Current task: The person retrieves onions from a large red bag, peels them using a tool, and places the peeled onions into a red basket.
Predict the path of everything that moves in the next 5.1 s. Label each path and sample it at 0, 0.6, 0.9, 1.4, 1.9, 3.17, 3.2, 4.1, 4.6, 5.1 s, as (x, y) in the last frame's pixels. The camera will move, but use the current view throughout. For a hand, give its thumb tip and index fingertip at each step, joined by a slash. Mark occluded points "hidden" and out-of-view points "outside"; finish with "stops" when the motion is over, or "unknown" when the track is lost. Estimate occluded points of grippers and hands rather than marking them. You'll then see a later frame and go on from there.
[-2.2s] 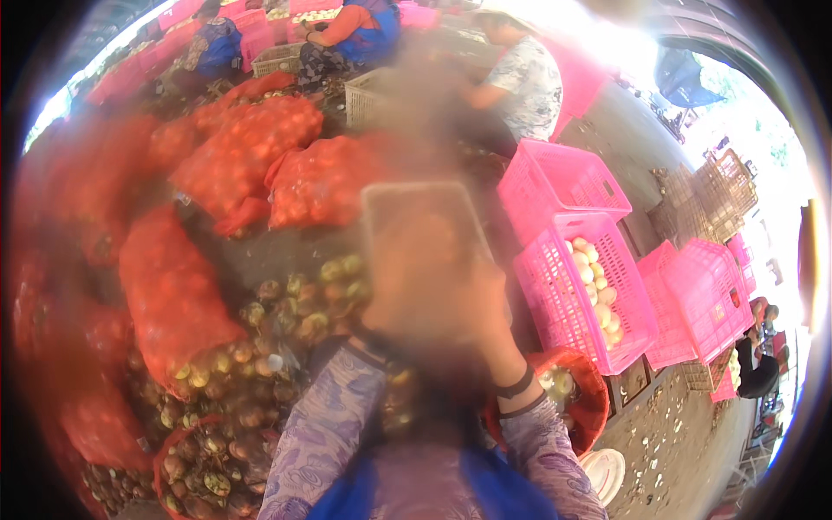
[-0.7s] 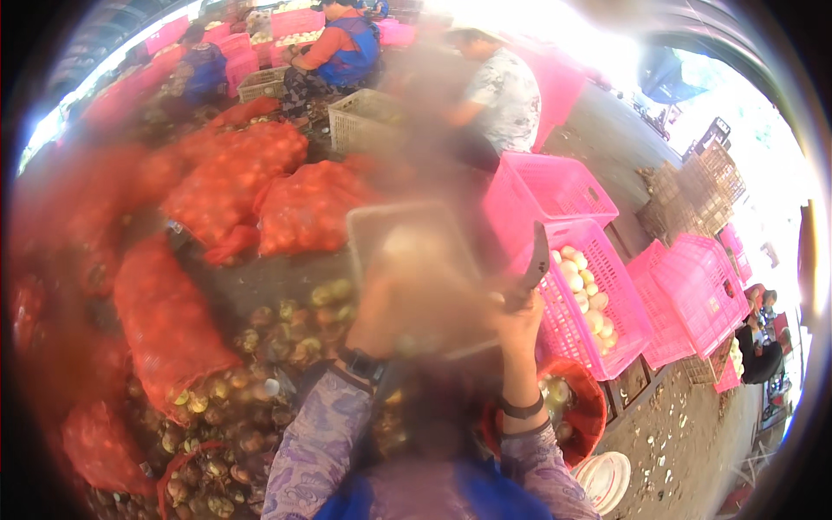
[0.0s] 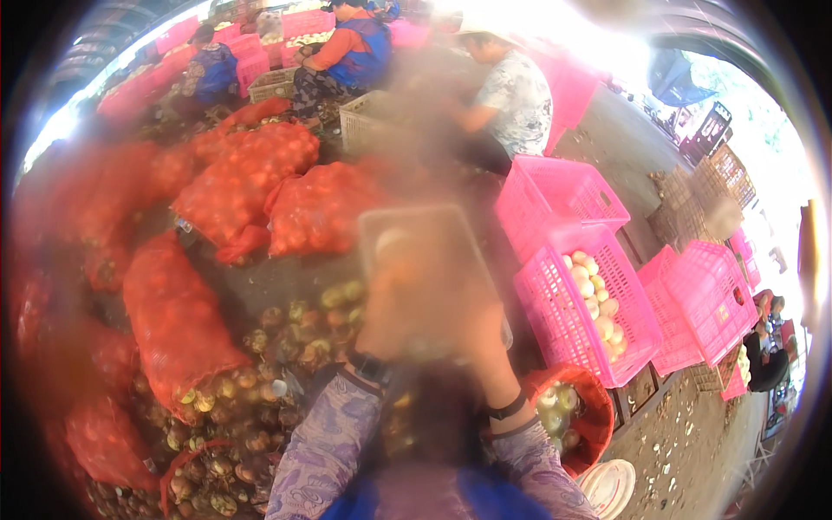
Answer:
curved peeling knife: hidden hidden hidden (424, 275) hidden hidden hidden (519, 261) (503, 268) (540, 265)
large onion: (399, 252) (407, 262) (408, 266) (407, 274) (389, 274) (432, 282) (430, 282) (448, 301) (445, 296) (447, 305)
left hand: (399, 252)/(410, 239) (430, 266)/(403, 239) (438, 267)/(399, 239) (423, 275)/(402, 251) (398, 280)/(392, 260) (426, 297)/(428, 275) (431, 300)/(431, 274) (430, 327)/(436, 270) (446, 307)/(442, 264) (437, 323)/(455, 272)
right hand: (454, 284)/(458, 276) (436, 292)/(445, 273) (438, 285)/(446, 268) (429, 300)/(439, 274) (440, 292)/(446, 278) (459, 292)/(458, 261) (458, 294)/(458, 262) (458, 303)/(477, 268) (468, 294)/(472, 277) (468, 299)/(463, 281)

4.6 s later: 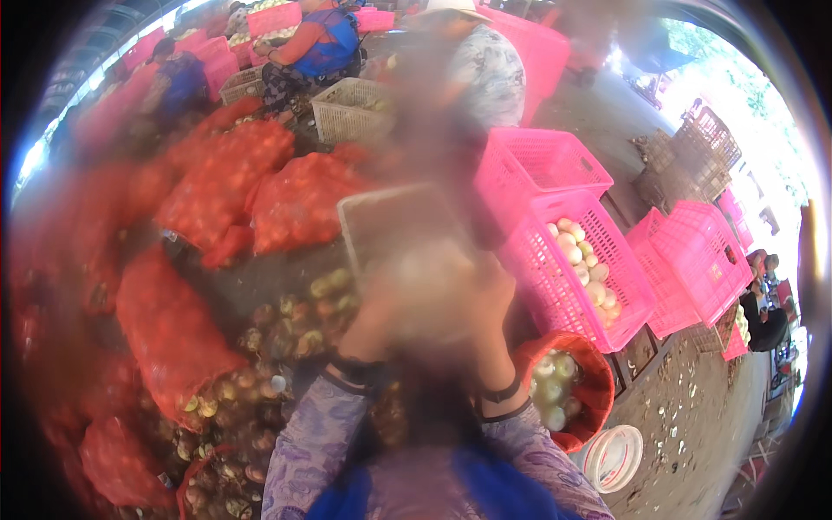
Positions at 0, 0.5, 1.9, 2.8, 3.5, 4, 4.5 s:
curved peeling knife: (478, 238) (515, 231) hidden hidden hidden (521, 227) (512, 238)
large onion: (426, 273) (427, 281) (415, 262) (404, 262) (412, 259) (434, 269) (429, 263)
left hand: (428, 283)/(421, 241) (417, 300)/(433, 247) (411, 268)/(418, 246) (393, 263)/(414, 244) (406, 274)/(412, 251) (417, 292)/(418, 252) (425, 272)/(425, 239)
right hand: (446, 267)/(449, 250) (445, 272)/(439, 254) (445, 261)/(450, 242) (432, 278)/(439, 246) (458, 261)/(448, 255) (472, 254)/(467, 246) (451, 264)/(446, 256)

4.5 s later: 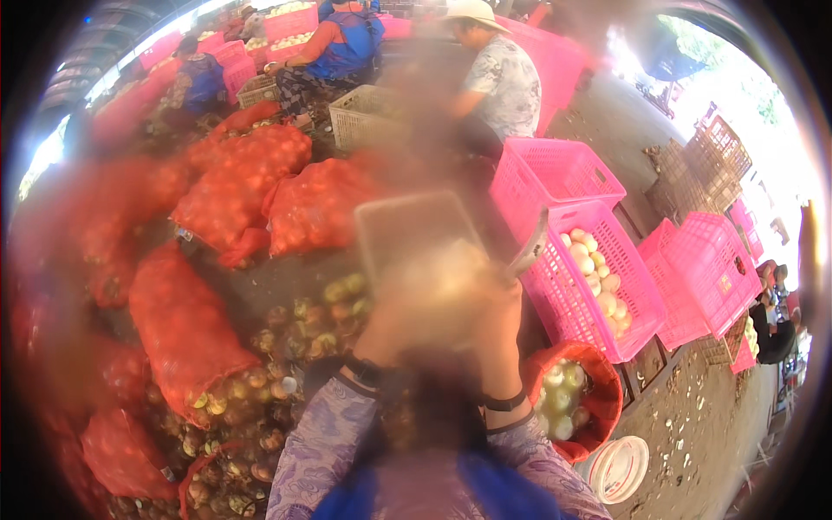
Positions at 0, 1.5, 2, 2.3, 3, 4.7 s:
curved peeling knife: (530, 250) hidden hidden hidden (490, 293) hidden
large onion: (449, 272) (424, 274) (439, 275) (427, 276) hidden hidden
left hand: (444, 280)/(445, 248) (383, 270)/(424, 250) (405, 261)/(441, 249) (433, 287)/(432, 259) (424, 316)/(431, 295) (243, 506)/(235, 505)
right hand: (471, 272)/(465, 265) (472, 282)/(482, 268) (462, 287)/(468, 268) (466, 273)/(466, 261) (487, 304)/(491, 281) (490, 319)/(497, 315)

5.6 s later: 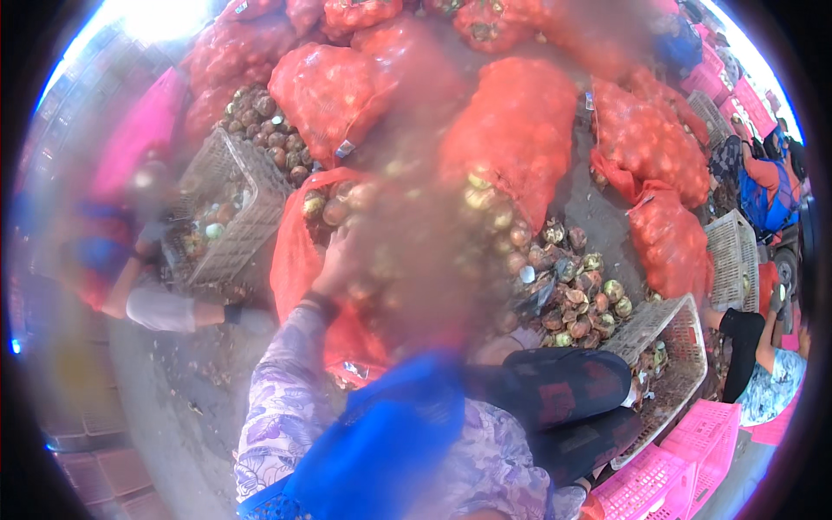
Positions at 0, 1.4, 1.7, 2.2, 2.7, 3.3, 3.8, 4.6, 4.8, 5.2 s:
curved peeling knife: hidden (683, 430) (723, 401) (699, 433) hidden hidden (681, 436) (705, 439) (715, 437) (699, 444)
large onion: hidden (523, 204) (728, 377) (712, 405) (708, 395) (701, 387) (709, 409) (702, 403) stops
left hand: (365, 259)/(359, 222) (529, 197)/(540, 190) (727, 376)/(729, 379) (730, 385)/(730, 395) (732, 363)/(729, 381) (723, 359)/(720, 372) (719, 401)/(724, 394) (717, 396)/(716, 396) (712, 409)/(716, 400) (706, 416)/(715, 405)
right hand: (604, 429)/(603, 434) (676, 430)/(668, 426) (705, 410)/(707, 403) (691, 436)/(694, 428) (673, 450)/(678, 444) (667, 447)/(673, 437) (666, 434)/(658, 431) (688, 419)/(703, 423) (686, 425)/(698, 430) (686, 430)/(690, 435)

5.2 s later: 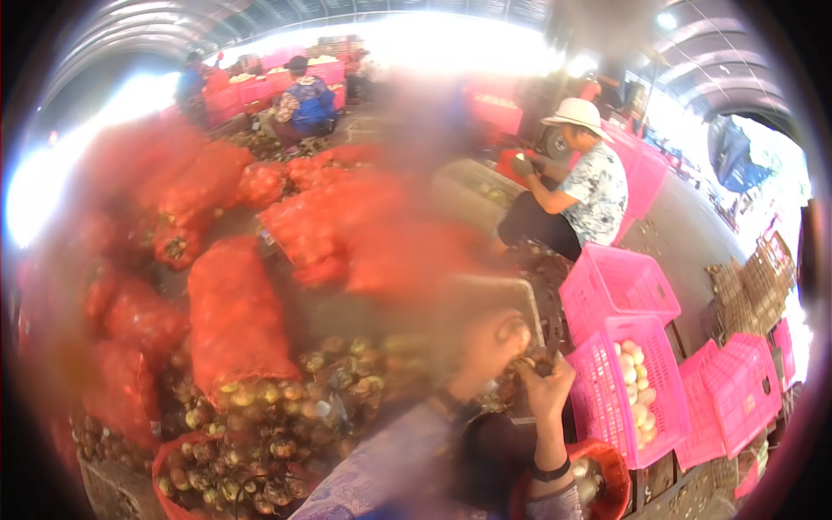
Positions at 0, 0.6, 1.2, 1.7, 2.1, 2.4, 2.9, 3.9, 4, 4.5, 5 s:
curved peeling knife: (551, 346) (550, 342) (583, 319) (570, 358) hidden hidden hidden hidden hidden hidden hidden
large onion: (508, 335) (515, 331) (511, 317) (463, 295) (487, 301) (498, 310) (507, 323) (506, 335) (504, 334) (494, 327) (514, 329)
left hand: (525, 331)/(523, 315) (511, 346)/(514, 320) (511, 345)/(519, 326) (457, 295)/(463, 279) (507, 330)/(505, 296) (502, 308)/(514, 299) (521, 322)/(513, 304) (513, 326)/(526, 322) (511, 325)/(527, 321) (492, 327)/(497, 306) (494, 332)/(500, 316)
right hand: (523, 360)/(532, 356) (522, 350)/(529, 345) (544, 347)/(552, 340) (553, 364)/(556, 357) (541, 353)/(546, 343) (514, 355)/(514, 339) (511, 354)/(513, 341) (506, 355)/(515, 345) (505, 357)/(515, 347) (519, 367)/(527, 357) (528, 356)/(549, 323)

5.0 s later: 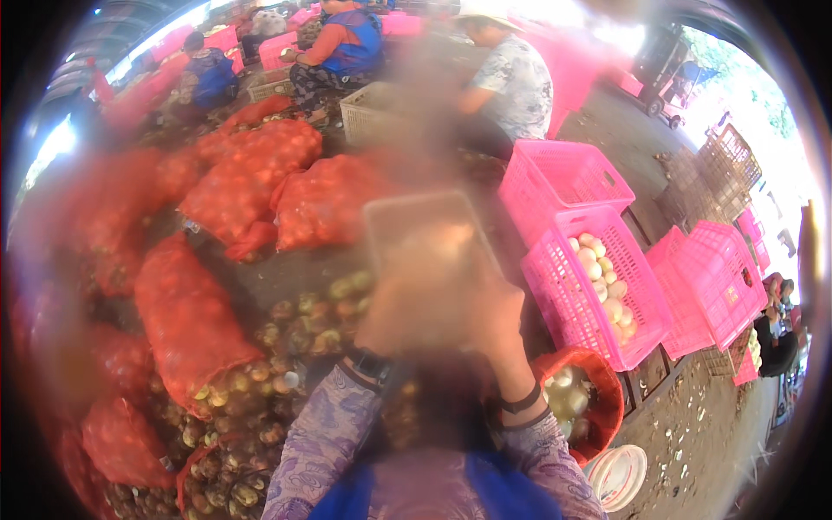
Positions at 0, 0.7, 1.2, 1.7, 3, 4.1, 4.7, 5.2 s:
curved peeling knife: hidden hidden hidden hidden (514, 250) (499, 242) hidden hidden
large onion: (439, 251) (448, 267) (453, 277) (450, 274) (447, 281) (437, 270) (433, 262) (439, 271)
left hand: (416, 260)/(420, 239) (443, 286)/(450, 242) (448, 295)/(448, 248) (447, 295)/(453, 244) (443, 286)/(440, 256) (431, 273)/(431, 251) (429, 269)/(443, 250) (446, 285)/(445, 254)
right hand: (459, 280)/(475, 236) (458, 277)/(468, 251) (467, 280)/(474, 252) (458, 297)/(468, 264) (463, 281)/(469, 262) (467, 272)/(469, 257) (455, 284)/(458, 252) (453, 282)/(465, 259)

